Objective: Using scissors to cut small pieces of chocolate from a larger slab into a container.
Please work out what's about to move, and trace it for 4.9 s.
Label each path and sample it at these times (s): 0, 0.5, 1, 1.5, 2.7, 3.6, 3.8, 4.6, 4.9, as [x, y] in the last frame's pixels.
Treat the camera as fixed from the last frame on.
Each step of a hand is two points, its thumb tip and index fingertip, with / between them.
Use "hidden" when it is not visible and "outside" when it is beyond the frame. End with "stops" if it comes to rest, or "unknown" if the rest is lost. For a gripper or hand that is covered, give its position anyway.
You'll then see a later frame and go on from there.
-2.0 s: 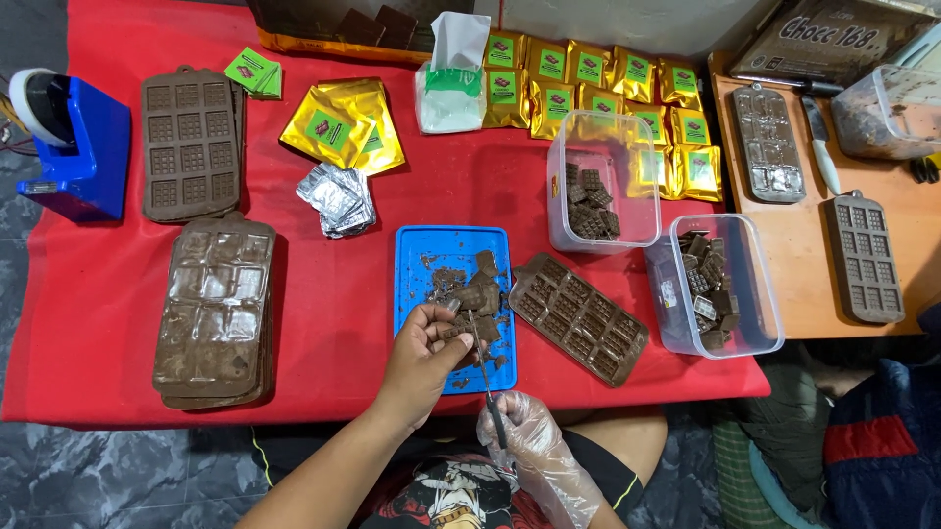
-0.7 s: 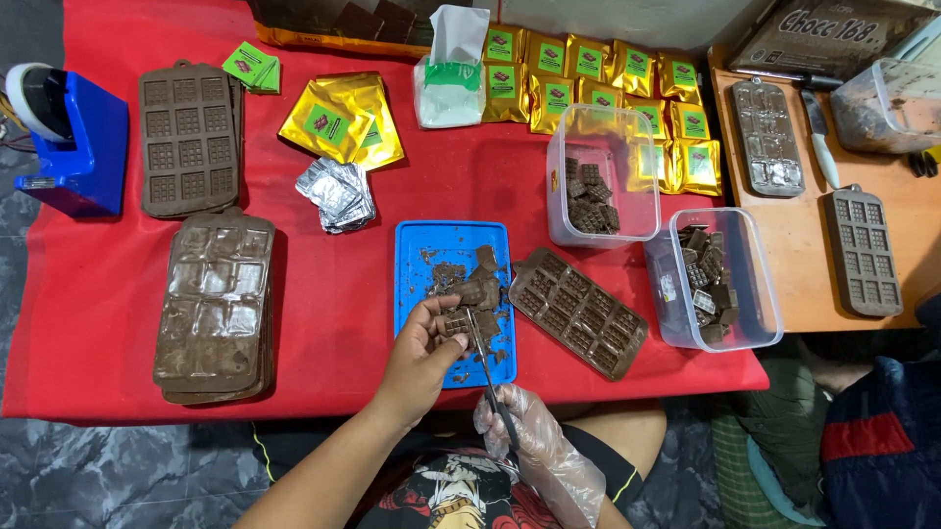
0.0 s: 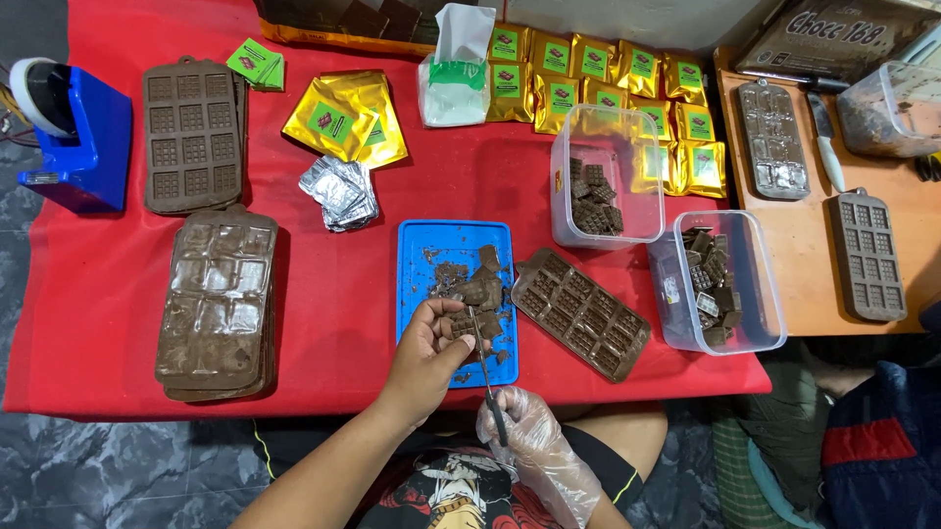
right hand: [480, 417]/[500, 422] [489, 408]/[491, 421] [484, 409]/[493, 420] [482, 410]/[494, 420] [484, 409]/[486, 423] [500, 417]/[501, 413] [490, 406]/[497, 420] [485, 404]/[489, 426] [487, 412]/[495, 425]

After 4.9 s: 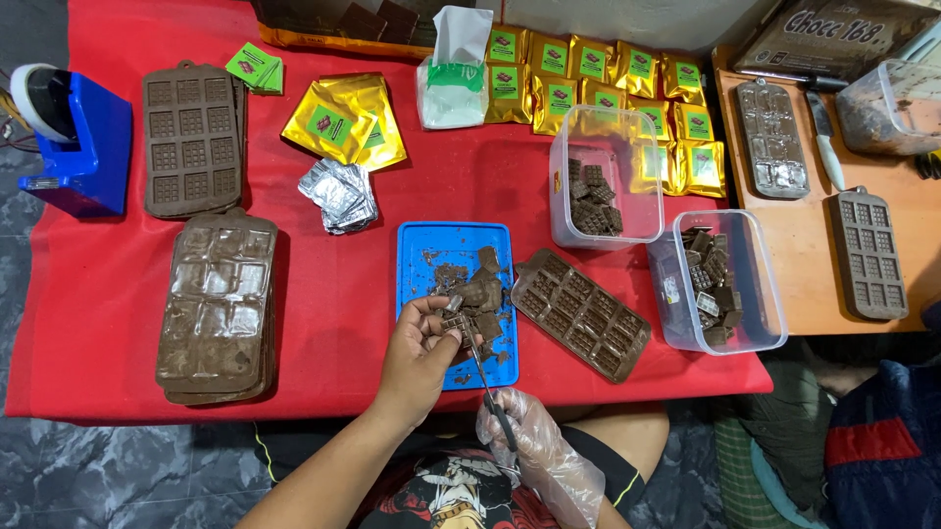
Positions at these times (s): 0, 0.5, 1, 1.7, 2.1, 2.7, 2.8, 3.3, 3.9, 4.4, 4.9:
black-handled scissors: [485, 385] [483, 387] [483, 385] [515, 352] [523, 355] [512, 351] stops
small patterned chocolate piece: [457, 328] [458, 329] [458, 331] [438, 323] [442, 320] [455, 327] [460, 330] [483, 336] [597, 252] [600, 213] hidden
left hand: [456, 331]/[449, 304] [454, 331]/[447, 305] [459, 338]/[452, 311] [442, 327]/[439, 307] [445, 328]/[441, 311] [452, 330]/[455, 311] [457, 332]/[461, 313] [466, 337]/[469, 318] [441, 328]/[448, 306] [453, 331]/[453, 308] [468, 352]/[451, 317]
right hand: [486, 414]/[495, 427] [488, 424]/[500, 425] [487, 420]/[500, 421] [530, 381]/[543, 364] [545, 382]/[563, 368] [527, 366]/[534, 358] [517, 358]/[519, 348] [498, 339]/[497, 347] [610, 257]/[611, 270] [611, 208]/[614, 212] [536, 367]/[557, 351]

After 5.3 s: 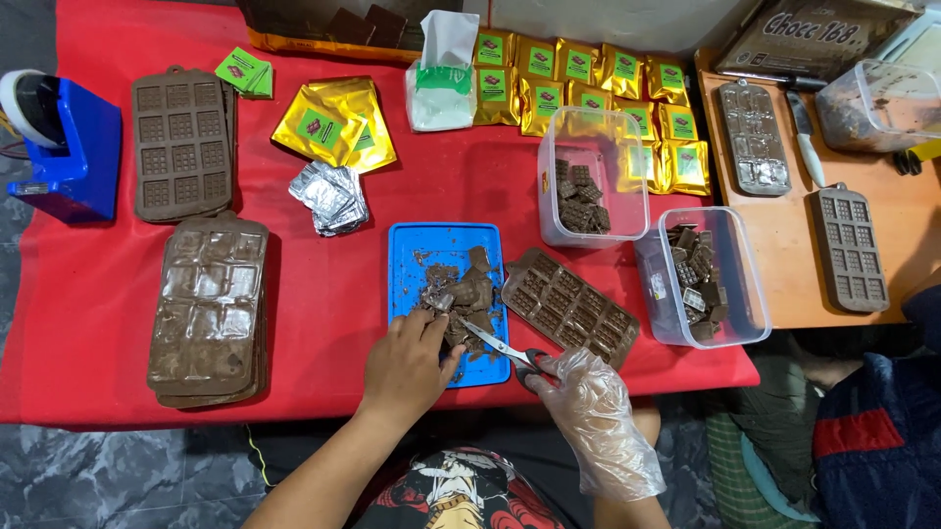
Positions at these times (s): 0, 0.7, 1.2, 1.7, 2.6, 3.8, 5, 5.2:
black-handled scissors: [510, 351] [513, 355] [507, 354] [513, 354] [508, 354] [506, 361] [487, 383] [488, 383]
left hand: [462, 349]/[441, 319] [448, 324]/[445, 303] [456, 330]/[446, 326] [452, 329]/[457, 301] [459, 336]/[457, 319] [447, 322]/[457, 309] [460, 332]/[443, 303] [461, 331]/[443, 304]
right hand: [528, 376]/[543, 358] [540, 383]/[554, 370] [526, 385]/[541, 373] [527, 383]/[544, 378] [521, 388]/[531, 380] [506, 395]/[514, 393] [487, 408]/[493, 424] [485, 406]/[493, 424]

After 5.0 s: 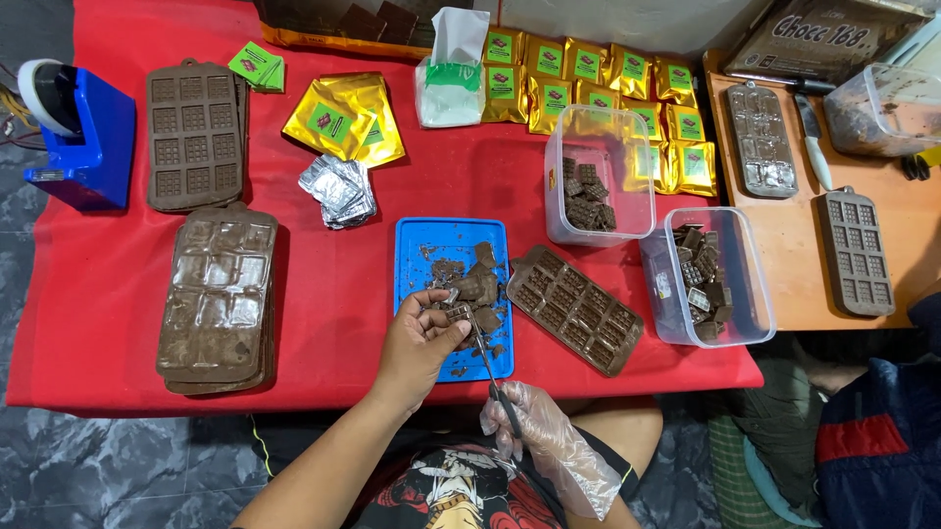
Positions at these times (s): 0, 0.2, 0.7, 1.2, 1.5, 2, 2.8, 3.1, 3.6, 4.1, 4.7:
left hand: [465, 326]/[448, 297] [466, 325]/[448, 298] [466, 324]/[451, 300] [472, 329]/[460, 313] [472, 329]/[460, 312] [469, 328]/[460, 312] [456, 324]/[460, 295] [457, 322]/[460, 297] [454, 320]/[453, 299] [452, 319]/[450, 301] [455, 323]/[449, 306]
right hand: [490, 402]/[495, 418] [488, 400]/[496, 418] [492, 396]/[503, 416] [492, 395]/[503, 412] [493, 393]/[503, 409] [500, 401]/[502, 408] [488, 398]/[492, 411] [485, 394]/[487, 412] [486, 379]/[481, 405] [483, 403]/[485, 417] [489, 390]/[491, 408]

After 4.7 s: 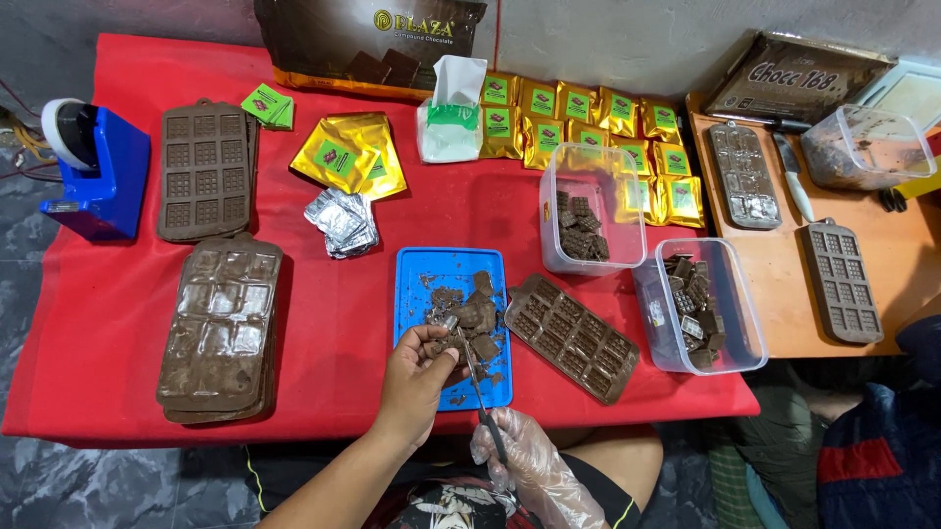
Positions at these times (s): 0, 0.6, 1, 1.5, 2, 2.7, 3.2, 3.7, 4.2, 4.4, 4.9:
left hand: [453, 351]/[447, 334] [453, 350]/[440, 345] [449, 343]/[446, 307] [454, 347]/[447, 322] [460, 348]/[451, 328] [460, 351]/[449, 330] [461, 354]/[450, 334] [450, 347]/[455, 327] stops

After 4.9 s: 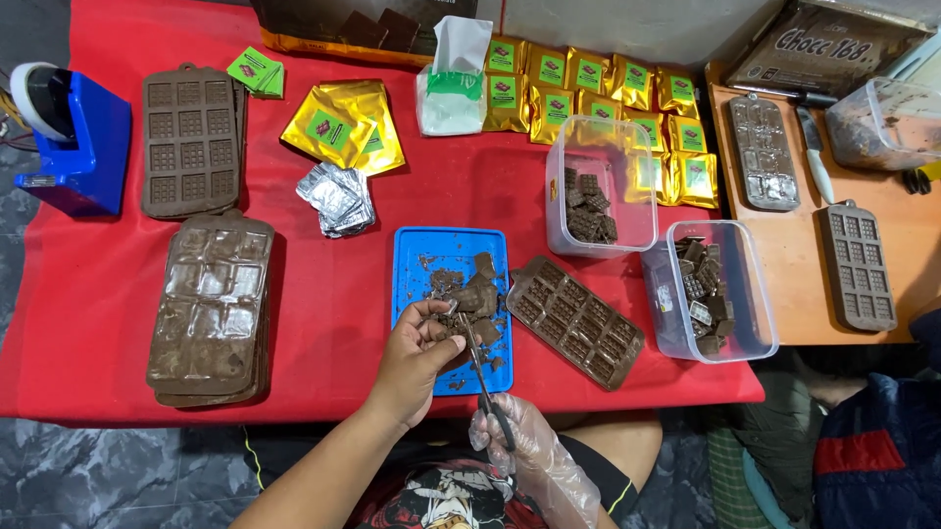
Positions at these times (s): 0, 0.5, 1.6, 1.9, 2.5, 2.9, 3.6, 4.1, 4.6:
black-handled scissors: [482, 384] [481, 390] [492, 381] [487, 386] [482, 390] [486, 382] [501, 354] stops
small patterned chocolate piece: [453, 328] [453, 331] [456, 336] [450, 334] [452, 327] [458, 327] [437, 311] [442, 315] [456, 318]
left hand: [460, 340]/[448, 309] [460, 339]/[445, 311] [458, 341]/[450, 330] [454, 339]/[461, 319] [457, 339]/[450, 316] [465, 338]/[458, 318] [443, 324]/[435, 302] [449, 328]/[443, 300] [458, 328]/[453, 325]
right hand: [485, 409]/[487, 414] [481, 436]/[495, 429] [494, 401]/[496, 414] [486, 415]/[490, 414] [487, 421]/[492, 426] [487, 418]/[496, 415] [514, 383]/[529, 372] [523, 384]/[536, 389] [516, 359]/[522, 340]

